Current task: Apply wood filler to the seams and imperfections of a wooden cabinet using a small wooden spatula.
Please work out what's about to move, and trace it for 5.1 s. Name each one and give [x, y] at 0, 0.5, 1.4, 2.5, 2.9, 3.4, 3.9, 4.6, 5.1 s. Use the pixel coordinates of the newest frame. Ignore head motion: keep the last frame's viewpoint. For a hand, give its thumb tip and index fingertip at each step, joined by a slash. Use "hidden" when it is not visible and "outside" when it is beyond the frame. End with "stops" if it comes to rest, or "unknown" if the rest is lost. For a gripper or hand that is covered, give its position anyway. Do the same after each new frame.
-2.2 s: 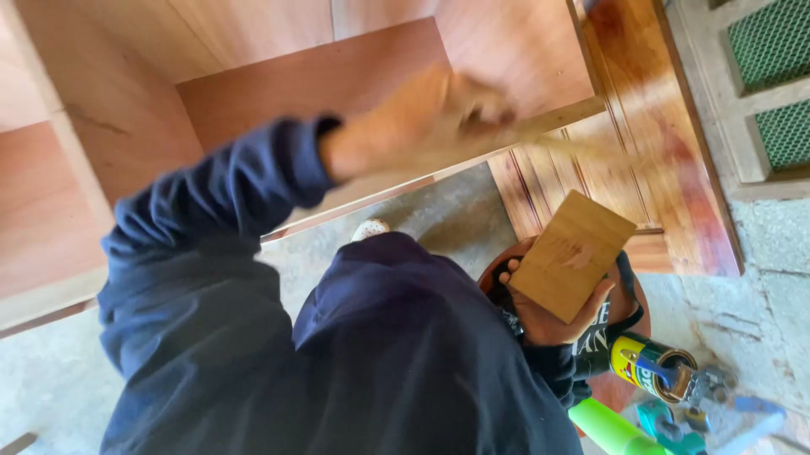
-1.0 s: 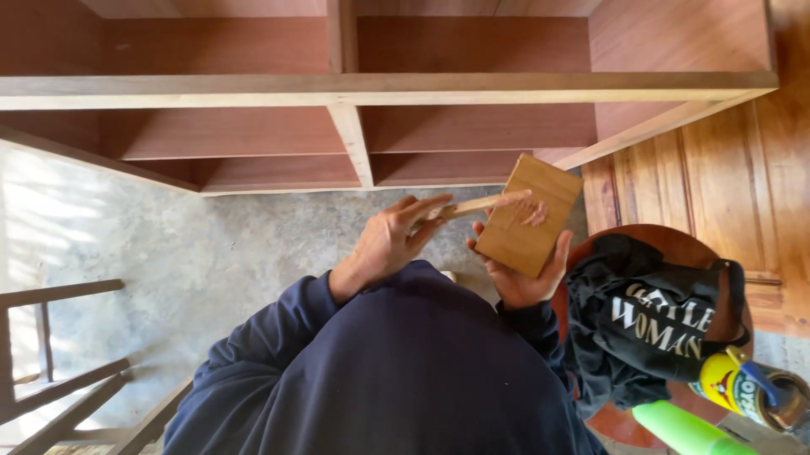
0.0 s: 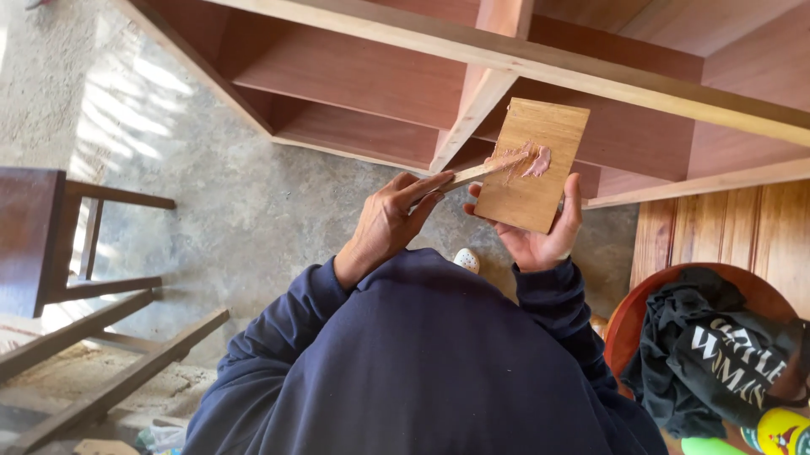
thin wooden spatula: [466, 176] [477, 171] [444, 181] [478, 173] [485, 169] [380, 164] [380, 174] [446, 168] [507, 166]
wooden block with pink filler: [532, 166] [542, 166] [643, 154] [640, 145] [619, 169] [614, 164] [654, 200] [734, 271] outside
left hand: [438, 199]/[450, 170] [443, 199]/[450, 171] [425, 202]/[439, 181] [441, 191]/[454, 167] [453, 186]/[472, 171] [405, 178]/[397, 168] [405, 196]/[408, 187] [464, 164]/[472, 183] [524, 160]/[531, 179]
right hand: [582, 176]/[512, 152] [594, 175]/[521, 152] [705, 160]/[627, 147] [697, 154]/[629, 155] [672, 178]/[611, 156] [668, 181]/[600, 144] [698, 233]/[645, 177] [774, 315]/[726, 251] outside

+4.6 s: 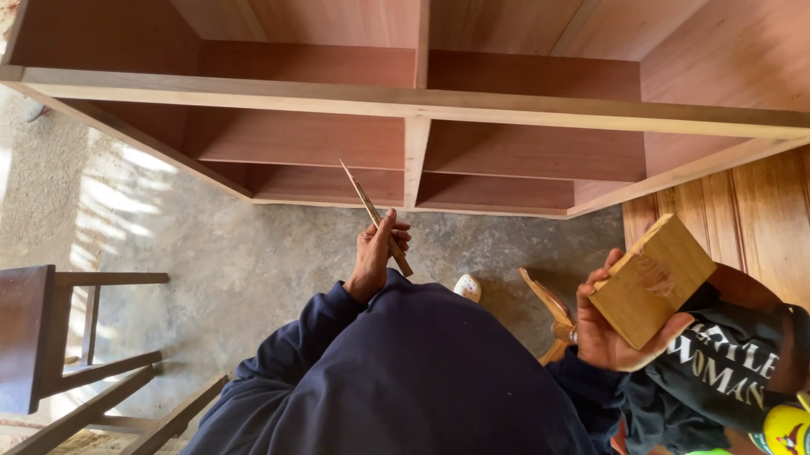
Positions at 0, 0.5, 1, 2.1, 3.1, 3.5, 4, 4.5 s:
thin wooden spatula: [376, 219] [431, 208] [451, 200] [363, 100] [429, 115] [431, 113] [370, 173] [296, 309]
wooden block with pink filler: [652, 281] [733, 216] [710, 205] [782, 113] outside outside outside [511, 28]
left hand: [391, 213]/[405, 228] [445, 201]/[461, 215] [468, 192]/[479, 210] [389, 103]/[399, 110] [451, 106]/[449, 111] [456, 106]/[454, 108] [390, 157]/[390, 156] [310, 290]/[312, 286]
right hand: [693, 321]/[643, 261] [776, 249]/[720, 198] [749, 228]/[698, 190] outside/[784, 102] outside outside outside [560, 13]/[488, 24]

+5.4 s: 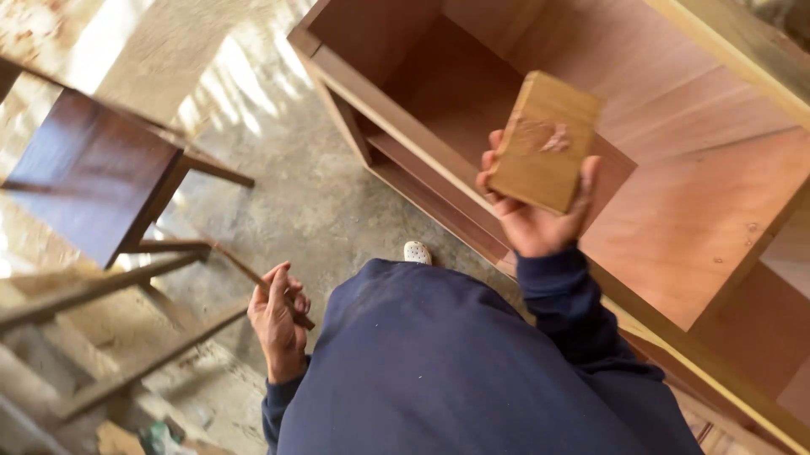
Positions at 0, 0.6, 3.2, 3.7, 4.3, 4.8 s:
thin wooden spatula: [259, 282] [129, 73] outside outside outside outside
wooden block with pink filler: [544, 142] [512, 100] hidden outside outside outside
left hand: [283, 273]/[286, 265] [152, 88]/[162, 88] outside outside outside outside
right hand: [601, 156]/[525, 131] [532, 133]/[500, 85] unknown

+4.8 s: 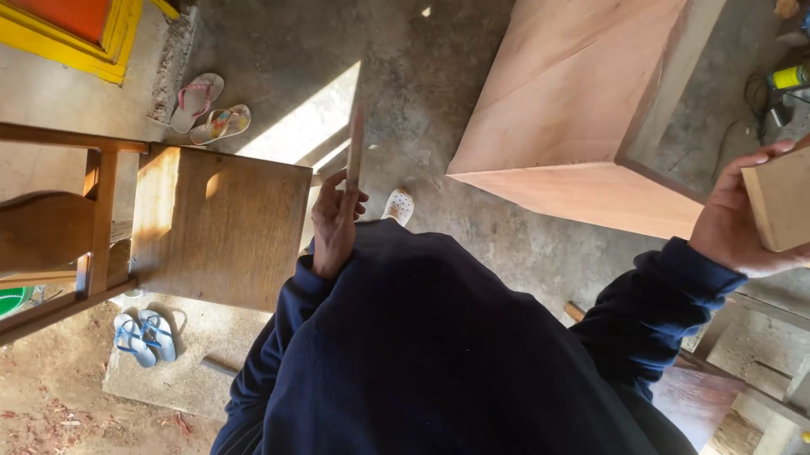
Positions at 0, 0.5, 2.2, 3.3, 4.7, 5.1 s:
thin wooden spatula: [354, 164] [438, 88] outside outside outside outside
wooden block with pink filler: [781, 198] [784, 190] hidden outside outside outside
left hand: [349, 188]/[350, 175] [415, 93]/[423, 82] outside outside outside outside
right hand: outside/[800, 166] outside unknown

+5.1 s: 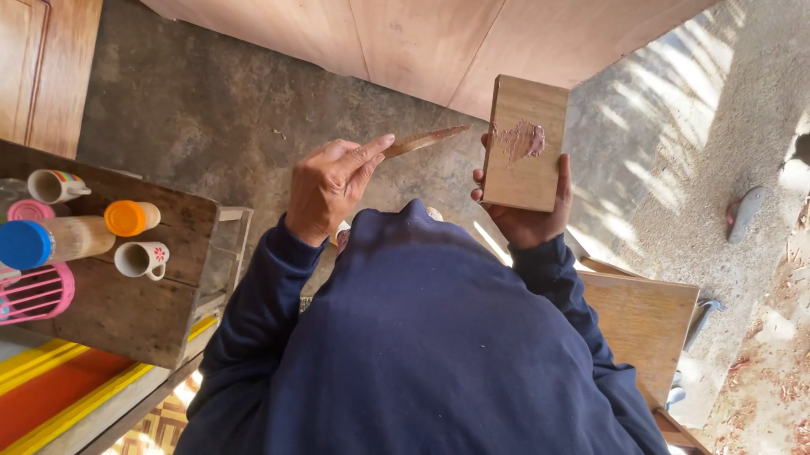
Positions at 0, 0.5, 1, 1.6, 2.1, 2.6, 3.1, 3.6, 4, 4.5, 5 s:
thin wooden spatula: [402, 148] [426, 151] [424, 158] [428, 169] [429, 114] [466, 104] [493, 139] [508, 160] [457, 189] [462, 197] [535, 178]
wooden block with pink filler: [525, 143] [538, 158] [532, 165] [522, 164] [520, 164] [524, 184] [592, 145] [579, 150] [581, 200] [728, 181] outside
left hand: [379, 156]/[387, 131] [410, 159]/[423, 139] [413, 163]/[426, 146] [414, 163]/[422, 154] [414, 122]/[434, 119] [456, 112]/[474, 106] [519, 157]/[518, 159] [534, 185]/[534, 174] [461, 192]/[478, 193] [451, 202]/[480, 195] [526, 186]/[549, 179]
right hand: [570, 153]/[508, 126] [587, 170]/[522, 142] [580, 172]/[514, 150] [572, 166]/[506, 150] [562, 169]/[506, 144] [563, 194]/[513, 165] [635, 159]/[577, 136] [622, 161]/[559, 152] [624, 214]/[557, 188] [783, 215]/[696, 151] outside

